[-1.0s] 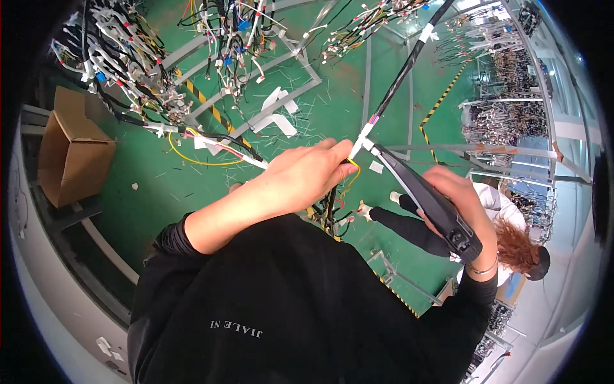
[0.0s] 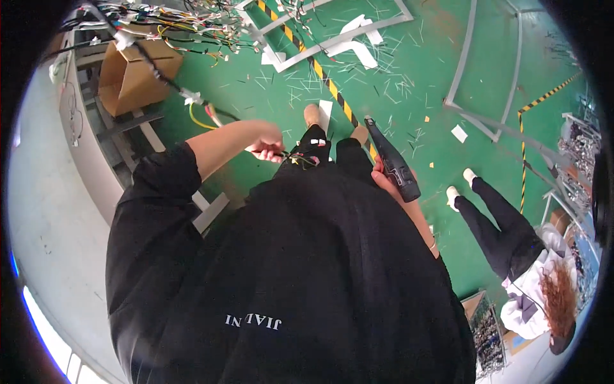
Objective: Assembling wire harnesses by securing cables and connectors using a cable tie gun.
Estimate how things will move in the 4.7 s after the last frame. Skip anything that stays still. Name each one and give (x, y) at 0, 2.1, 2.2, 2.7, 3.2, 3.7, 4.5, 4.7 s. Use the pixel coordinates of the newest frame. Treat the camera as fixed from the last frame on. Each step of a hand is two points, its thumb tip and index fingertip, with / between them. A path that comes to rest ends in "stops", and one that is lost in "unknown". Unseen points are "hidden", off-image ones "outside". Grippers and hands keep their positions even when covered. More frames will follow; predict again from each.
black and red cable tie gun: (393, 163) (391, 186) (390, 185) (388, 136) outside hidden hidden hidden
black wire harness: (206, 108) (206, 83) (205, 78) (200, 39) hidden hidden hidden hidden
left hand: (283, 151)/(281, 161) (360, 105)/(360, 104) (358, 101)/(358, 102) (333, 101)/(325, 97) unknown
right hand: (372, 173)/(377, 159) (366, 185)/(384, 177) (363, 183)/(380, 179) (386, 137)/(395, 125) outside unknown

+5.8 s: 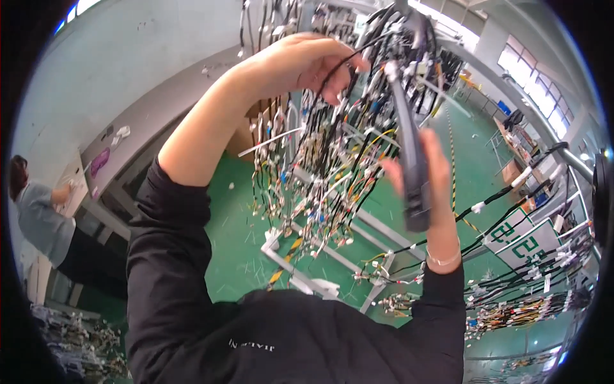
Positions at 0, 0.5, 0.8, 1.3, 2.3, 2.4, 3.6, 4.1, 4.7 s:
black and red cable tie gun: (411, 154) (372, 235) (363, 244) (376, 240) (413, 136) (413, 126) (394, 137) (442, 123) (458, 117)
black wire harness: (341, 67) (323, 159) (326, 166) (312, 154) (337, 77) (336, 73) (347, 73) (343, 58) (349, 57)
left hand: (345, 46)/(365, 74) (310, 181)/(318, 166) (311, 184)/(318, 169) (306, 177)/(311, 159) (332, 84)/(336, 77) (329, 80)/(333, 74) (362, 88)/(353, 78) (339, 63)/(348, 54) (338, 68)/(343, 57)
right hand: (392, 156)/(409, 144) (354, 244)/(358, 225) (346, 249)/(352, 227) (377, 240)/(383, 228) (385, 148)/(391, 125) (388, 134)/(397, 112) (388, 136)/(398, 117) (412, 138)/(419, 107) (427, 139)/(428, 109)

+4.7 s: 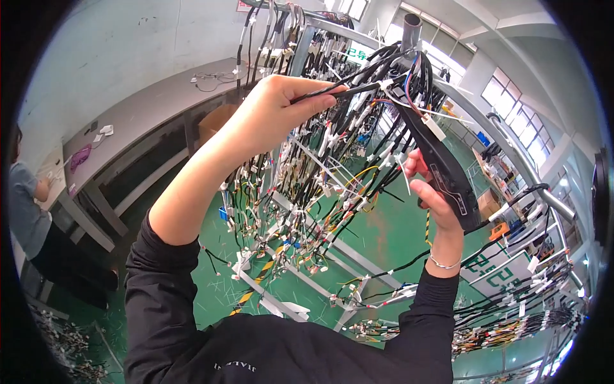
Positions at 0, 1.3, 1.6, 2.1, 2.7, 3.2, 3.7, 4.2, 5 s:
black and red cable tie gun: (441, 161) (419, 184) (426, 181) (421, 187) (418, 188) (370, 221) (361, 225) (407, 229) (368, 35)
black wire harness: (341, 92) (350, 108) (343, 106) (347, 110) (335, 103) (262, 165) (258, 163) (305, 152) outside
left hand: (331, 105)/(336, 93) (343, 126)/(349, 111) (341, 125)/(347, 108) (344, 128)/(351, 112) (339, 118)/(349, 110) (286, 165)/(300, 165) (288, 164)/(299, 168) (293, 198)/(316, 182) outside
right hand: (409, 181)/(413, 151) (386, 198)/(398, 167) (391, 192)/(401, 180) (385, 200)/(402, 171) (395, 196)/(411, 189) (346, 238)/(350, 207) (336, 235)/(345, 210) (378, 233)/(389, 216) (366, 111)/(331, 67)

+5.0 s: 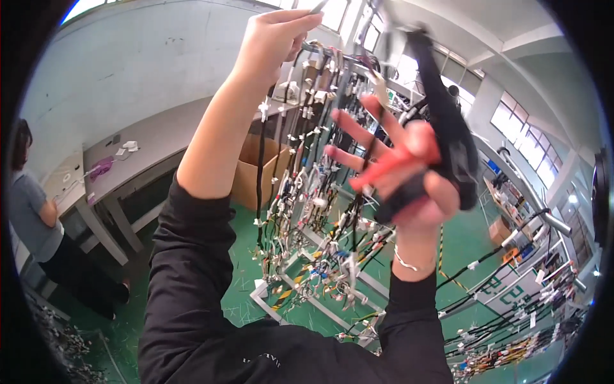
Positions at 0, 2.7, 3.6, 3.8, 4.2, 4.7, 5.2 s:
black and red cable tie gun: (446, 130) (293, 278) (467, 319) (463, 313) (454, 330) (477, 350) (516, 353)
black wire harness: (288, 43) (242, 229) hidden hidden hidden hidden hidden
black wire harness: (489, 254) (489, 254) (389, 318) (374, 318) (432, 289) (513, 232) (579, 120)
left hand: (320, 18)/(319, 18) (199, 283)/(192, 266) (359, 320)/(354, 322) (349, 319)/(346, 321) (332, 320)/(343, 309) (466, 261)/(471, 256) (522, 102)/(523, 96)
right hand: (442, 181)/(419, 146) (289, 275)/(298, 259) (459, 318)/(458, 303) (454, 311)/(456, 299) (455, 322)/(456, 306) (466, 338)/(478, 329) (513, 339)/(539, 320)

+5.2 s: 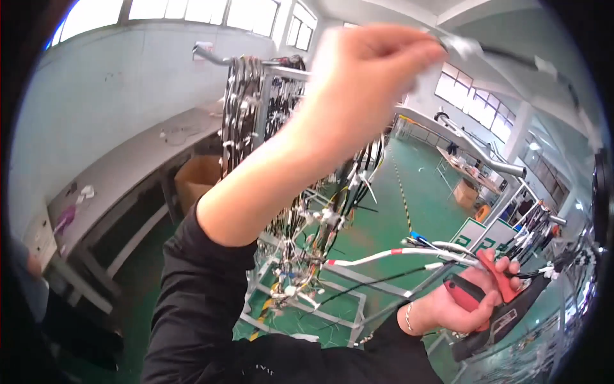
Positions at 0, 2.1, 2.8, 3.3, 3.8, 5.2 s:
black and red cable tie gun: (504, 312) (435, 154) (412, 207) (430, 219) (463, 226) (539, 261)
black wire harness: hidden (378, 128) (395, 154) (384, 234) (434, 200) (517, 200)
bunch of black wire harnesses: (341, 197) (318, 154) (272, 174) (306, 186) (361, 207) (397, 244)
left hand: (428, 54)/(434, 49) (330, 30)/(334, 38) (303, 31)/(304, 33) unknown
right hand: (495, 298)/(521, 273) (415, 166)/(408, 141) (415, 232)/(400, 218) (430, 198)/(420, 181) (444, 221)/(442, 196) (521, 256)/(529, 241)

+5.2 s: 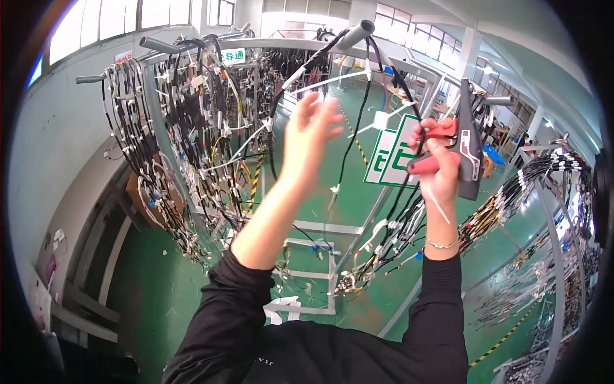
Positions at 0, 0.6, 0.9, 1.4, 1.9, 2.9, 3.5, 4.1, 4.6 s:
black and red cable tie gun: (466, 144) (405, 174) (353, 149) (360, 143) (369, 136) (387, 140) (390, 137) (385, 137) (384, 151)
black wire harness: (393, 77) (361, 85) (364, 67) (354, 60) (350, 60) (339, 72) (346, 74) (346, 72) (339, 75)
left hand: (333, 102)/(320, 97) (329, 64)/(325, 51) (325, 60)/(324, 59) (327, 55)/(326, 68) (332, 63)/(332, 75) (327, 89)/(327, 79) (329, 88)/(334, 68) (334, 96)/(333, 73) (332, 103)/(330, 76)
right hand: (432, 143)/(438, 122) (364, 200)/(372, 158) (332, 160)/(335, 142) (339, 156)/(336, 132) (348, 154)/(345, 124) (359, 147)/(366, 141) (366, 145)/(374, 140) (361, 149)/(369, 133) (363, 166)/(373, 156)

